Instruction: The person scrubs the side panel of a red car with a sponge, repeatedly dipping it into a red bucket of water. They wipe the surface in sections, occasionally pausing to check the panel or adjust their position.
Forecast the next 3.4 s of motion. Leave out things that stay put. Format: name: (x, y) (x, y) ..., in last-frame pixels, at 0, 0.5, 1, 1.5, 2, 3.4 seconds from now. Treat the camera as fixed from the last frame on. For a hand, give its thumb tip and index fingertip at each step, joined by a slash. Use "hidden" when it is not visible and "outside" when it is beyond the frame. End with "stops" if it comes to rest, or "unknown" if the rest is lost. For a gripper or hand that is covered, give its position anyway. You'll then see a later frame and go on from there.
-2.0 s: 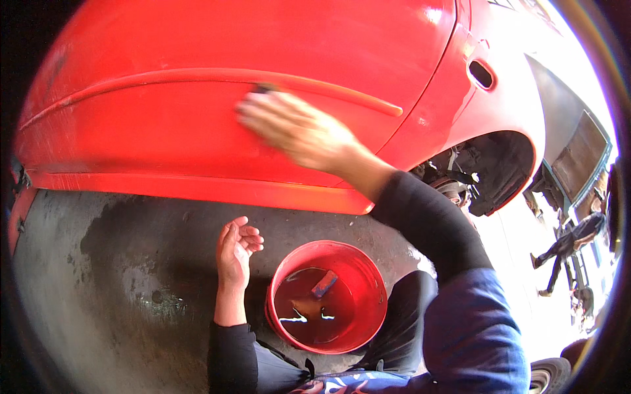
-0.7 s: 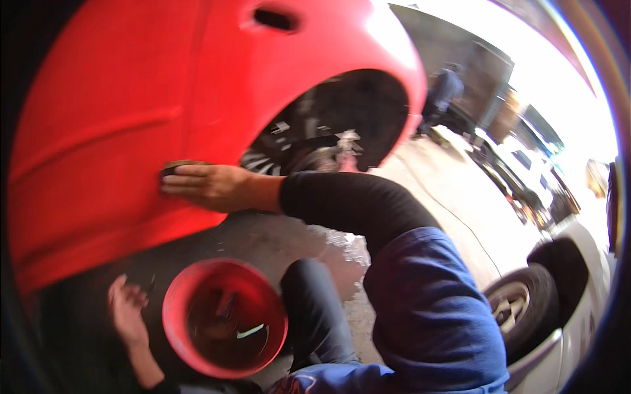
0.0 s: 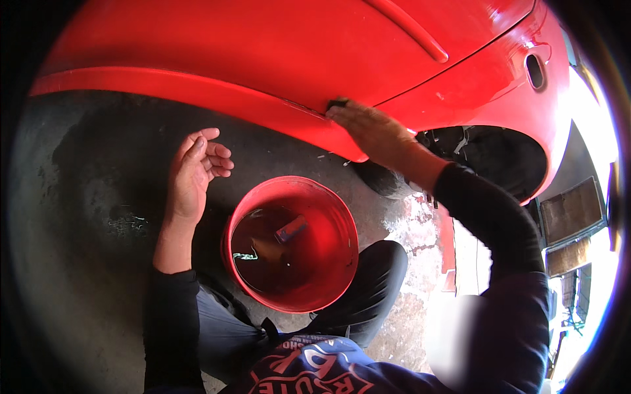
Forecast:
black sanding sponge with brown sandpaper: (339, 106) (318, 115) (287, 228) (289, 214) (241, 162) (166, 65)
left hand: (192, 139)/(214, 132) (284, 188)/(271, 142) (273, 218)/(270, 211) (282, 220)/(268, 199) (246, 174)/(243, 161) (173, 53)/(174, 60)
right hand: (363, 136)/(340, 112) (320, 160)/(306, 137) (299, 213)/(296, 204) (295, 227)/(288, 216) (310, 220)/(313, 202) (317, 225)/(319, 215)

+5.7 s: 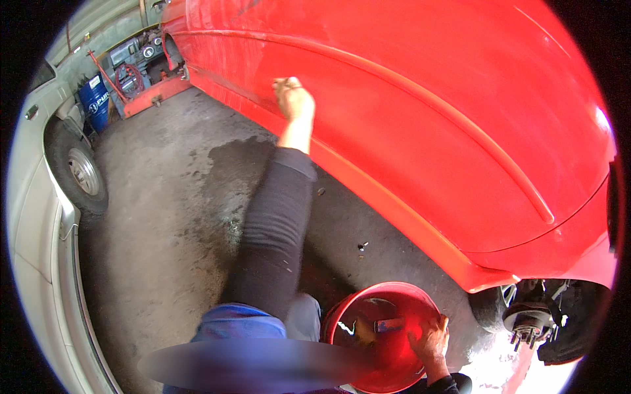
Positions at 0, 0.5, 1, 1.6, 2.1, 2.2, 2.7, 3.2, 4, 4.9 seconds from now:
black sanding sponge with brown sandpaper: (281, 87) (275, 51) (291, 84) (277, 81) (292, 77) (286, 85) (270, 111) (373, 185) (519, 215) (475, 218)
left hand: (301, 76)/(288, 73) (293, 46)/(283, 46) (298, 87)/(287, 79) (288, 65)/(276, 69) (306, 80)/(289, 67) (301, 74)/(280, 73) (260, 103)/(268, 99) (365, 177)/(367, 174) (549, 244)/(523, 211) (501, 240)/(476, 212)
right hand: (410, 334)/(422, 325) (410, 335)/(421, 325) (409, 335)/(420, 325) (409, 336)/(422, 324) (408, 335)/(421, 325) (408, 334)/(421, 324) (409, 336)/(420, 323) (402, 331)/(409, 321) (404, 334)/(416, 320) (404, 330)/(413, 313)

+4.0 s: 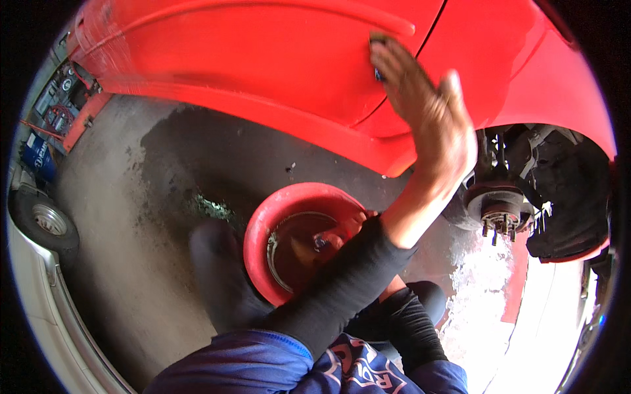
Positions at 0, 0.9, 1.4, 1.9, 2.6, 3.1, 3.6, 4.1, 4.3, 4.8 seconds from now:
black sanding sponge with brown sandpaper: (380, 54) (334, 83) (286, 65) (333, 36) (375, 60) (400, 54) (443, 22) (393, 80) (387, 72) (366, 115)
left hand: (453, 80)/(387, 50) (382, 97)/(337, 78) (332, 65)/(286, 54) (395, 62)/(337, 31) (361, 86)/(390, 59) (427, 102)/(418, 54) (461, 68)/(440, 14) (391, 116)/(387, 77) (390, 111)/(385, 67) (401, 137)/(366, 105)

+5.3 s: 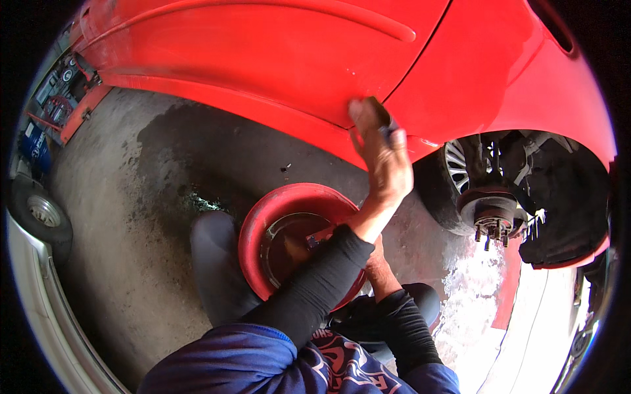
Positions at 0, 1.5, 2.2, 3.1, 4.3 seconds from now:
black sanding sponge with brown sandpaper: (376, 113) (355, 117) (364, 109) (343, 121) (247, 86)
left hand: (402, 125)/(360, 97) (384, 119)/(349, 118) (386, 108)/(357, 108) (341, 111)/(337, 114) (265, 69)/(249, 78)
right hand: (338, 241)/(342, 220) (341, 240)/(345, 225) (340, 236)/(348, 223) (348, 231)/(350, 215) (332, 241)/(342, 222)

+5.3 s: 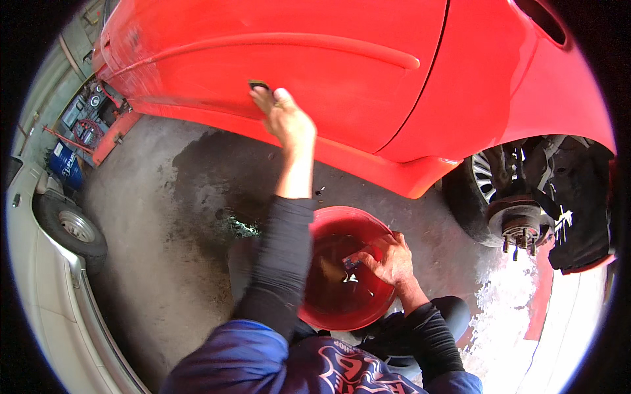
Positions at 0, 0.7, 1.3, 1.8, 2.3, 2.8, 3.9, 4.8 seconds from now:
black sanding sponge with brown sandpaper: (259, 91) (407, 102) (390, 93) (388, 100) (243, 68) (193, 86) (335, 85) (389, 256)
left hand: (289, 86)/(263, 83) (409, 115)/(397, 77) (378, 108)/(391, 75) (395, 121)/(387, 78) (255, 64)/(237, 57) (207, 73)/(188, 75) (374, 102)/(326, 72) (270, 100)/(265, 115)
right hand: (361, 257)/(372, 247) (360, 257)/(371, 251) (363, 257)/(371, 248) (361, 258)/(373, 249) (361, 255)/(373, 250) (366, 253)/(377, 243) (366, 255)/(379, 245) (395, 246)/(383, 239)

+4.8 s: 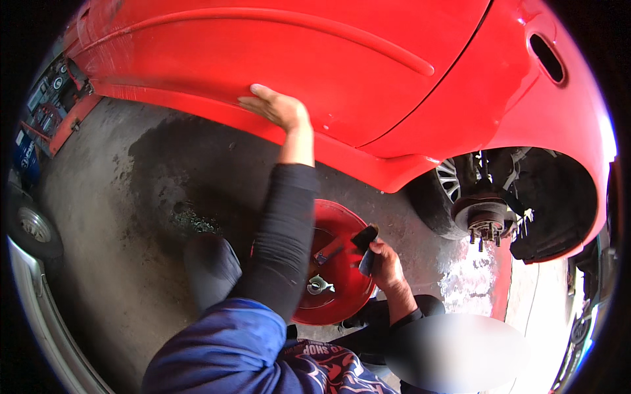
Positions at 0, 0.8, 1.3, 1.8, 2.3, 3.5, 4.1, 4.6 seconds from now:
black sanding sponge with brown sandpaper: (366, 248) (354, 241) (363, 253) (346, 224) (273, 128) (346, 145) (339, 141) hidden
left hand: (255, 84)/(242, 100) (301, 110)/(290, 119) (353, 139)/(332, 136) (350, 240)/(343, 212) (293, 136)/(280, 125) (346, 131)/(344, 132) (331, 125)/(336, 128) (301, 251)/(300, 249)
right hand: (372, 239)/(358, 232) (353, 236)/(343, 231) (357, 234)/(352, 224) (347, 219)/(349, 219) (363, 236)/(369, 226) (355, 244)/(365, 227) (349, 244)/(364, 225) (350, 243)/(363, 226)

